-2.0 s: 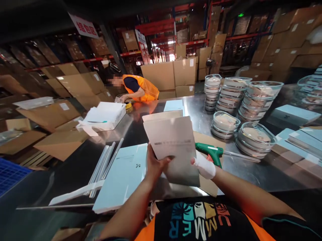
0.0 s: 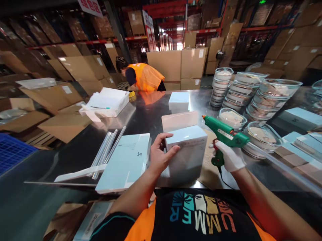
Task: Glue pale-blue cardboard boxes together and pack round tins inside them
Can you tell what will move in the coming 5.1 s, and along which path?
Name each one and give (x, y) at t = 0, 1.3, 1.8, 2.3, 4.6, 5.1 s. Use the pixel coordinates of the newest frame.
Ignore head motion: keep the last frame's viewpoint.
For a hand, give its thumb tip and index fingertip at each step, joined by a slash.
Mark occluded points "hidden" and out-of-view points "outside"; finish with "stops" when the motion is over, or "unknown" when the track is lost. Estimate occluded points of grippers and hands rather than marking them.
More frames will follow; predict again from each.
green hot glue gun: (225, 136) (218, 154) (218, 154) (218, 154) (234, 139) (204, 153)
pale-blue cardboard box: (185, 153) (181, 117) (200, 115) (211, 115) (177, 156) (182, 158)
round tin with clear lid: (263, 136) (261, 133) (276, 126) (239, 121) hidden hidden
round tin with clear lid: (257, 149) (257, 149) (263, 136) hidden (208, 131) (208, 131)
left hand: (179, 145)/(172, 137) (172, 131)/(155, 103) (187, 143)/(180, 129) (198, 131)/(199, 130) (173, 149)/(169, 144) (184, 154)/(179, 148)
right hand: (212, 139)/(214, 142) (241, 137)/(249, 130) (269, 132)/(266, 135) (229, 123)/(226, 124) (223, 155)/(228, 149) (203, 157)/(205, 157)

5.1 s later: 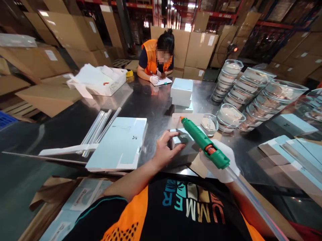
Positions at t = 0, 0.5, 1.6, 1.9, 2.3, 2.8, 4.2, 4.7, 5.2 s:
green hot glue gun: (205, 144) (211, 146) (211, 141) (211, 141) (211, 141) (211, 141) hidden hidden hidden
pale-blue cardboard box: (184, 145) (181, 145) (179, 145) (189, 74) (187, 82) stops
pale-blue cardboard box: (120, 143) (120, 143) (120, 143) (126, 143) (125, 143) (154, 123) (168, 137) (188, 143) (189, 145)
left hand: (184, 143)/(179, 136) (173, 134)/(170, 130) (157, 141)/(152, 120) (120, 138)/(110, 138) (116, 137)/(105, 134) (140, 126)/(145, 125) (152, 127)/(149, 118) (186, 135)/(178, 124) (183, 135)/(175, 125)
right hand: (202, 148)/(203, 148) (215, 139)/(214, 147) (186, 139)/(194, 122) (196, 71)/(202, 68) (191, 65)/(192, 68) (180, 116)/(174, 107) unknown

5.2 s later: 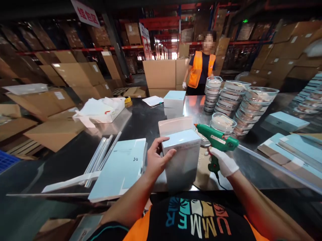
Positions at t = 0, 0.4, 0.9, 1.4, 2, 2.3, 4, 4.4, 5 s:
green hot glue gun: hidden (215, 153) (215, 153) (215, 153) (215, 153) (215, 153) hidden (196, 153) (207, 153)
pale-blue cardboard box: (181, 157) (187, 159) (180, 145) (144, 104) (180, 149) (176, 151) (178, 156) (181, 155) (178, 154)
round tin with clear lid: (203, 139) (203, 139) (203, 139) (203, 134) (202, 136) (215, 139) hidden hidden hidden
left hand: (175, 148)/(168, 140) (174, 148)/(170, 141) (172, 149)/(170, 144) (141, 136)/(124, 123) (172, 168)/(163, 153) (171, 169)/(162, 155) (171, 152)/(166, 146) (181, 156)/(174, 148) (170, 149)/(165, 145)

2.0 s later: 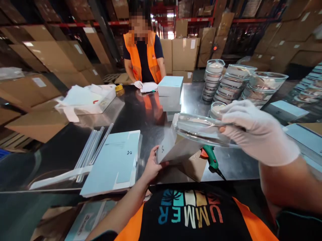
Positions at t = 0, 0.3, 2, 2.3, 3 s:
green hot glue gun: (210, 156) (210, 156) hidden (194, 146) (206, 144)
pale-blue cardboard box: (177, 142) (173, 144) (177, 151) (179, 150) (176, 149)
round tin with clear lid: (202, 129) (217, 134) hidden hidden hidden
left hand: (169, 161)/(159, 145) (168, 163)/(158, 147) (167, 146)/(161, 139) (178, 150)/(170, 141) (166, 143)/(160, 137)
right hand: (222, 123)/(221, 124) (237, 125)/(234, 114) unknown

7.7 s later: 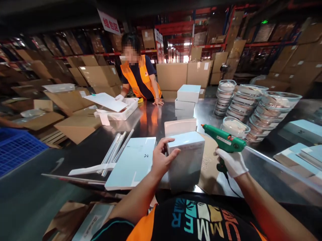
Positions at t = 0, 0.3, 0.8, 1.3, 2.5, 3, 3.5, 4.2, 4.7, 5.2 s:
green hot glue gun: hidden (216, 158) (220, 166) (220, 166) (220, 166) (220, 166) (220, 166) (216, 156) (244, 148) hidden
pale-blue cardboard box: (185, 159) (185, 161) (191, 163) (194, 148) (238, 122) (196, 144) (195, 150) (182, 154) (187, 158) (191, 156)
round tin with clear lid: (235, 127) (235, 127) (235, 127) (235, 127) (263, 134) (254, 140) hidden hidden hidden hidden
left hand: (179, 147)/(174, 141) (172, 143)/(170, 140) (182, 146)/(177, 140) (190, 154)/(193, 133) (226, 134)/(228, 136) (188, 162)/(181, 145) unknown

